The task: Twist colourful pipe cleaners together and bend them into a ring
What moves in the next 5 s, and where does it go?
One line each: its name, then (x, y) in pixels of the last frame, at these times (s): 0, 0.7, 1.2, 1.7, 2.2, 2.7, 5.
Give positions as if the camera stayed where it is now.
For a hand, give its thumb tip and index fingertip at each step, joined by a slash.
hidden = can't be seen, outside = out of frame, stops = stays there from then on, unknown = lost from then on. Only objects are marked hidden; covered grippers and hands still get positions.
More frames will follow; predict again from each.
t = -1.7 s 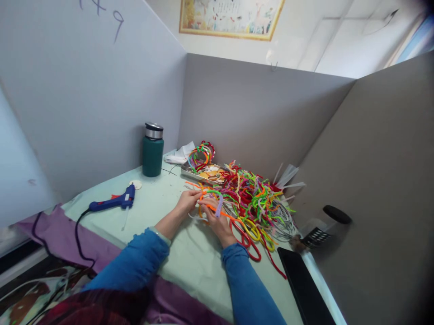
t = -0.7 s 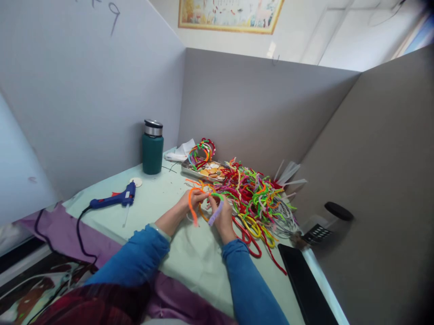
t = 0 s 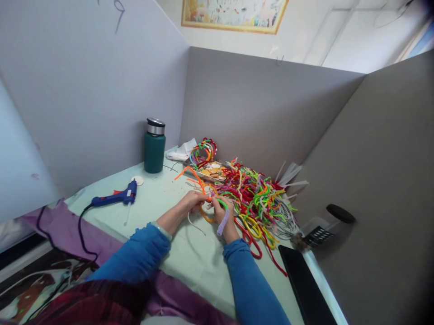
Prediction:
left hand: (212, 195)/(204, 203) (209, 195)/(216, 194) (214, 199)/(215, 196) (211, 196)/(212, 196) (212, 194)/(212, 203) (208, 199)/(214, 195) (212, 198)/(211, 197)
right hand: (215, 198)/(211, 203) (222, 196)/(221, 206) (221, 195)/(220, 205) (219, 196)/(216, 199) (219, 196)/(216, 198) (220, 196)/(219, 205) unknown

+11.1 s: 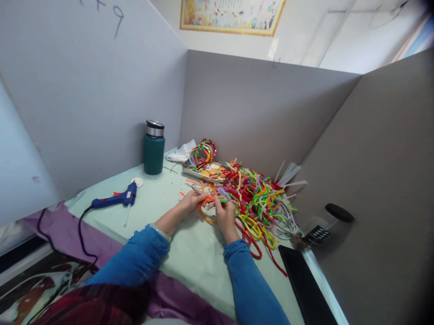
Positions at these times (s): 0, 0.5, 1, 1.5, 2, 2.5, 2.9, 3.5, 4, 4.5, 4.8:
left hand: (211, 194)/(203, 204) (208, 200)/(211, 198) (212, 202)/(214, 198) (211, 203)/(213, 199) (212, 200)/(210, 200) (209, 197)/(207, 199) (210, 196)/(205, 197) (210, 199)/(208, 196) (209, 199)/(208, 198) (210, 199)/(206, 202) (208, 198)/(204, 202)

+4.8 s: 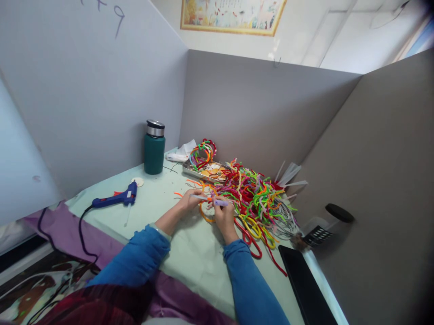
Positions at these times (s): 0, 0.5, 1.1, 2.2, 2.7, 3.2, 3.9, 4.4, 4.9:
left hand: (208, 198)/(204, 202) (209, 198)/(206, 203) (211, 203)/(212, 202) (208, 197)/(205, 202) (206, 196)/(207, 193) (205, 196)/(207, 193) (207, 194)/(208, 191) (211, 198)/(211, 198) (209, 195)/(205, 199)

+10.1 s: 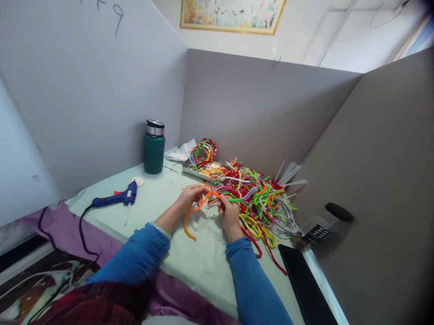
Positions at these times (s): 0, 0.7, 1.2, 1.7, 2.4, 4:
left hand: (206, 189)/(210, 193) (211, 199)/(214, 196) (210, 195)/(207, 197) (206, 194)/(204, 196) (211, 195)/(210, 196) (211, 195)/(214, 194)
right hand: (222, 195)/(220, 203) (217, 198)/(216, 203) (217, 197)/(215, 205) (214, 200)/(210, 205) (218, 197)/(215, 206) (223, 195)/(221, 204)

